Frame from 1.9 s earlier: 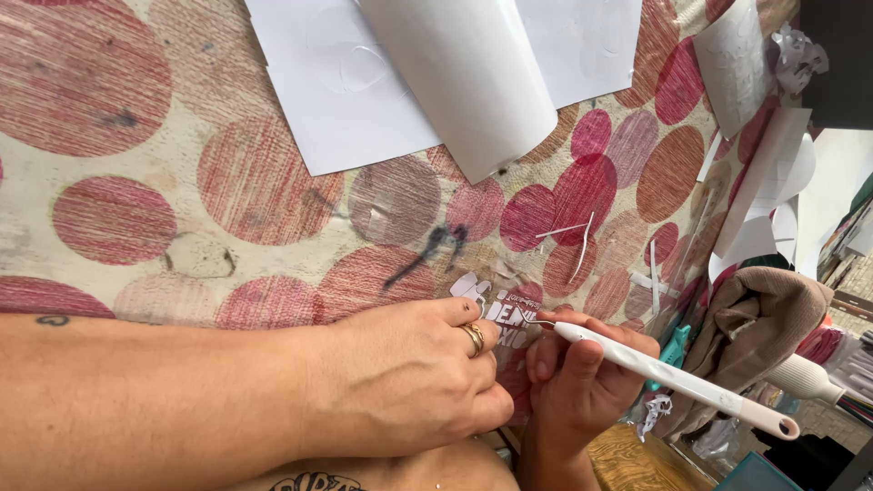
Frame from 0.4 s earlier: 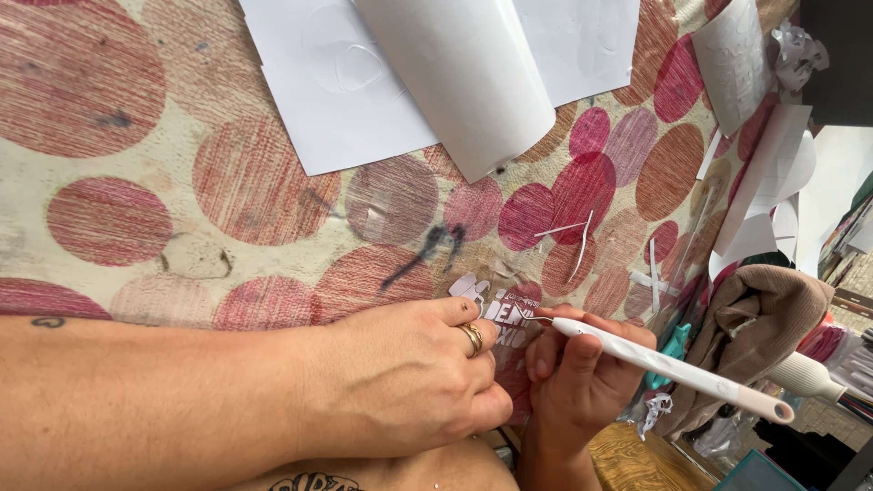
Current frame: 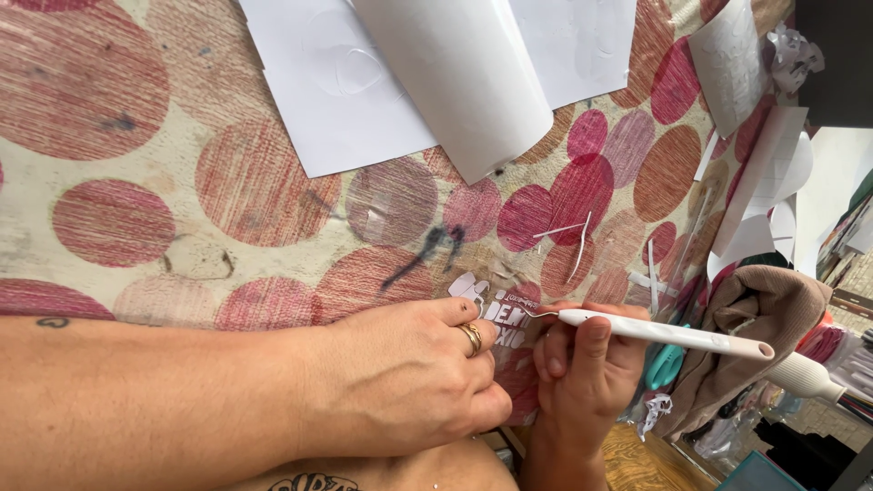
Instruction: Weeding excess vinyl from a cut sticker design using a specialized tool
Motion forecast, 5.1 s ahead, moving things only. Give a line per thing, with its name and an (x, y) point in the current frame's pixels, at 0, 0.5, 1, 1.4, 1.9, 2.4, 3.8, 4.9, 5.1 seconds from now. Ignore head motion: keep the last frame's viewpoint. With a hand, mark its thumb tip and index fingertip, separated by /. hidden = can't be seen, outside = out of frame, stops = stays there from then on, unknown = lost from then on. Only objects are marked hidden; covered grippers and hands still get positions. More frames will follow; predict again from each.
white weeding hook tool: (652, 331) (656, 336) (657, 338) (658, 341) (658, 342) (655, 349) (538, 414) stops
right hand: (603, 321)/(594, 323) (600, 322)/(595, 324) (599, 322)/(595, 325) (601, 324)/(595, 325) (602, 325)/(594, 326) (593, 327)/(593, 326) (508, 369)/(532, 367) (513, 367)/(538, 373) (517, 372)/(547, 382)

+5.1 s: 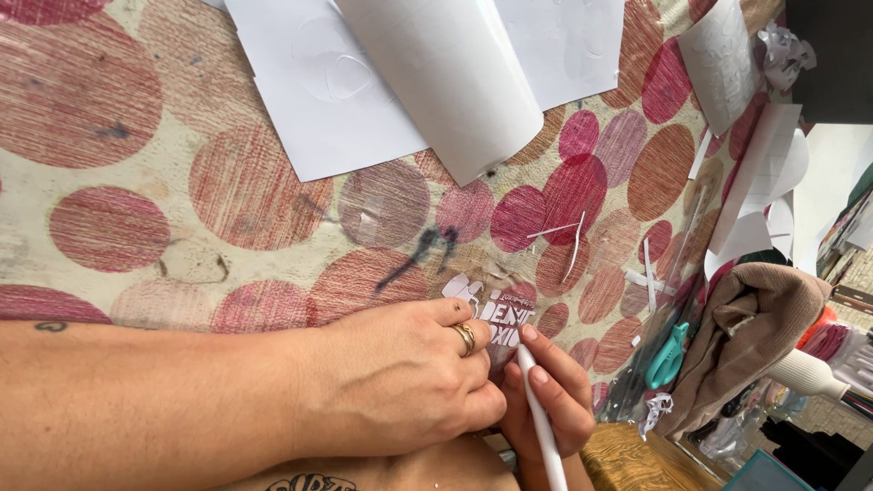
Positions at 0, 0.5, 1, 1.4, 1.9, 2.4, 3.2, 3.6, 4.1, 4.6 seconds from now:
white weeding hook tool: (540, 416) (644, 392) (606, 451) (600, 486) outside (625, 482) (586, 467) (579, 462) (577, 457) (585, 451)
white vinyl sticker on clear backing: (499, 314) (503, 312) (510, 327) (507, 344) (525, 358) (504, 344) (506, 346) (502, 341) (495, 334) (494, 331)
left hand: (482, 402)/(469, 397) (472, 399)/(468, 395) (475, 390)/(480, 382) (453, 384)/(467, 396) (464, 386)/(454, 385) (459, 382)/(505, 315) (456, 385)/(513, 319) (460, 390)/(502, 320) (453, 384)/(503, 307) (450, 384)/(503, 305)
right hand: (513, 374)/(542, 383) (587, 352)/(608, 350) (587, 402)/(606, 368) (572, 413)/(605, 406) (567, 435)/(581, 435) (561, 417)/(577, 417) (524, 396)/(539, 409) (522, 391)/(535, 407) (515, 389)/(535, 404) (523, 387)/(539, 405)

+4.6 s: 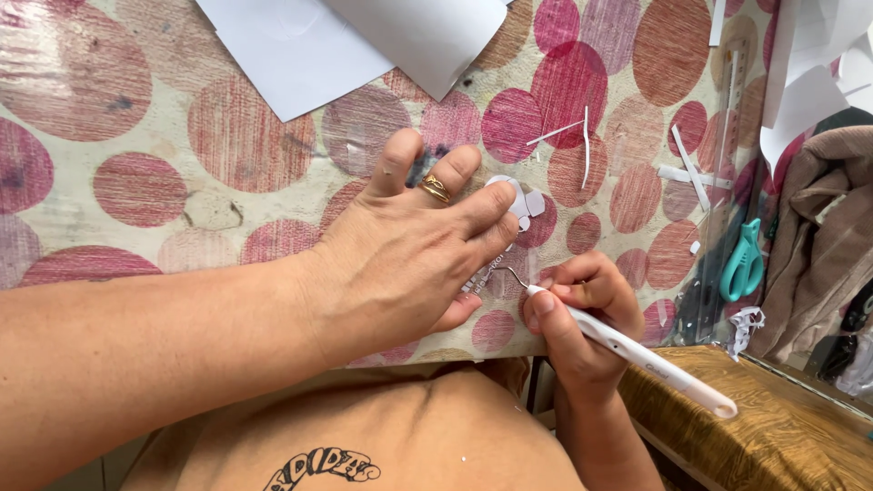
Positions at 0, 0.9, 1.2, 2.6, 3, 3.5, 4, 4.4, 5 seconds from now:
white weeding hook tool: (621, 344) (627, 341) (633, 341) (509, 365) (517, 367) (637, 463) (665, 452) (639, 398) (607, 357)
right hand: (544, 293)/(566, 310) (546, 299)/(572, 312) (552, 301)/(574, 312) (492, 287)/(504, 275) (497, 293)/(508, 284) (593, 402)/(584, 392) (616, 382)/(616, 369) (554, 338)/(566, 332) (521, 297)/(541, 307)

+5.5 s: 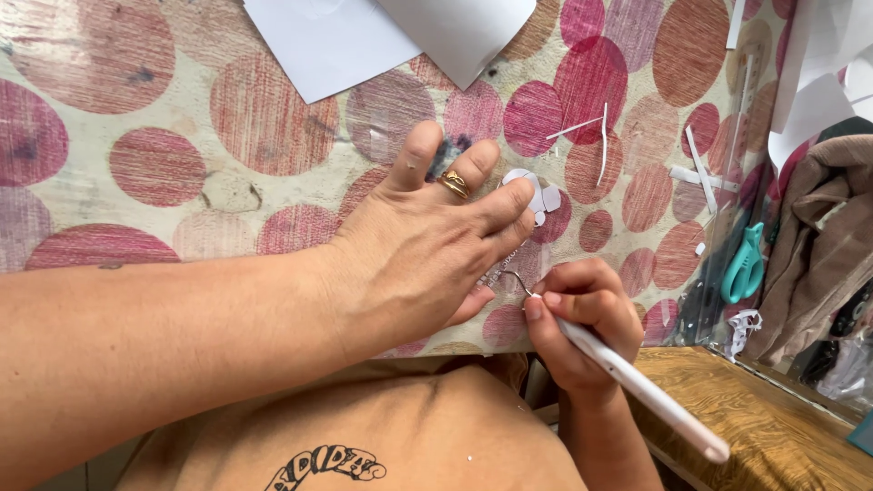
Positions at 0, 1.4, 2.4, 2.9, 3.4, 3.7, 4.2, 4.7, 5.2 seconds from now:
white weeding hook tool: (614, 366) (675, 396) (572, 442) (658, 386) (651, 401) (550, 400) (608, 385) (598, 407) (580, 402)
white vinyl sticker on clear backing: (522, 244) (522, 245) (521, 244) (521, 246) (521, 248) (528, 246) (513, 251) (510, 244) (510, 222)
left hand: (489, 297)/(526, 216) (486, 300)/(527, 219) (489, 301)/(530, 218) (489, 300)/(529, 218) (489, 309)/(524, 226) (497, 303)/(533, 219) (500, 220)/(514, 230) (483, 230)/(516, 217) (483, 211)/(518, 210)
right hand: (532, 299)/(559, 315) (598, 377)/(617, 372) (516, 380)/(531, 391) (582, 341)/(595, 343) (593, 324)/(617, 330) (532, 320)/(556, 321) (570, 310)/(600, 308) (563, 330)/(595, 327) (547, 327)/(571, 324)

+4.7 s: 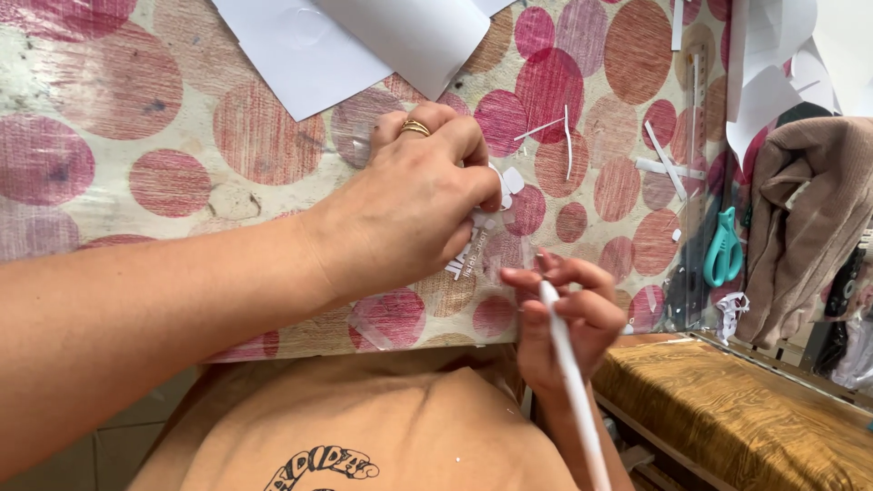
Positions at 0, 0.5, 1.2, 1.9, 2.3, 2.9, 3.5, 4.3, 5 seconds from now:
white weeding hook tool: (572, 375) (558, 375) (575, 378) (607, 379) (629, 352) (580, 382) (614, 380) (647, 340) (648, 338)
white vinyl sticker on clear backing: (483, 235) (480, 214) (479, 231) (502, 224) (512, 200) (498, 218) (531, 215) (511, 241) (520, 213)
left hand: (457, 224)/(486, 210) (455, 206)/(486, 203) (505, 215)/(501, 178) (523, 280)/(501, 274) (508, 290)/(502, 278) (527, 322)/(521, 316) (495, 346)/(479, 343) (474, 334)/(461, 332) (473, 328)/(510, 286)
right hand: (535, 307)/(565, 302) (522, 308)/(545, 304) (534, 302)/(559, 301) (558, 327)/(579, 313) (590, 307)/(598, 296) (541, 314)/(562, 313) (566, 317)/(580, 308) (657, 310)/(597, 281) (664, 314)/(584, 267)

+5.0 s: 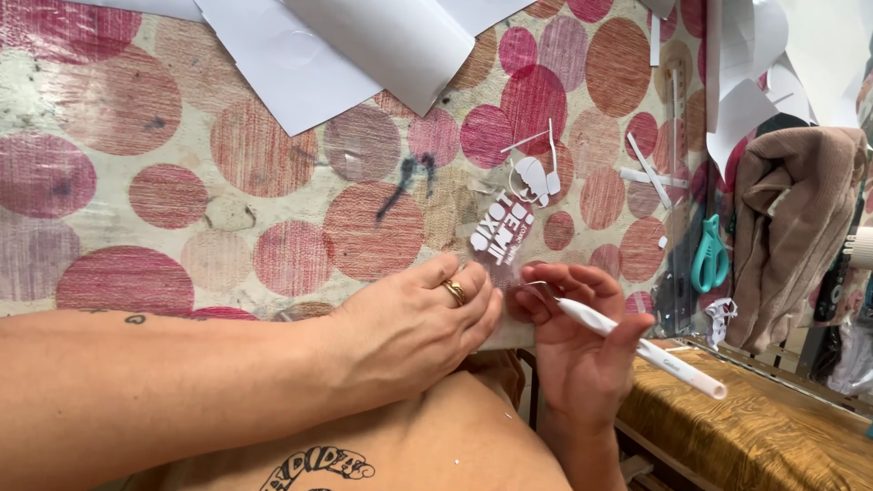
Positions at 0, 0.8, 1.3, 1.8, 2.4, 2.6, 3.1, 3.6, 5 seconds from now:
white weeding hook tool: (633, 342) (654, 337) (599, 342) (591, 349) stops
left hand: (465, 335)/(501, 294) (469, 337)/(489, 298) (458, 315)/(483, 292) (454, 307)/(484, 280) (449, 306)/(486, 280) (448, 307)/(486, 279) (450, 306)/(486, 277) (449, 306)/(486, 278) (445, 304)/(485, 270)
right hand: (648, 318)/(571, 274) (666, 314)/(606, 282) (529, 285)/(553, 295) (525, 285)/(546, 303) (529, 283)/(549, 303) (527, 284)/(547, 305) (525, 285)/(544, 300) (524, 286)/(543, 301) (523, 290)/(543, 309)

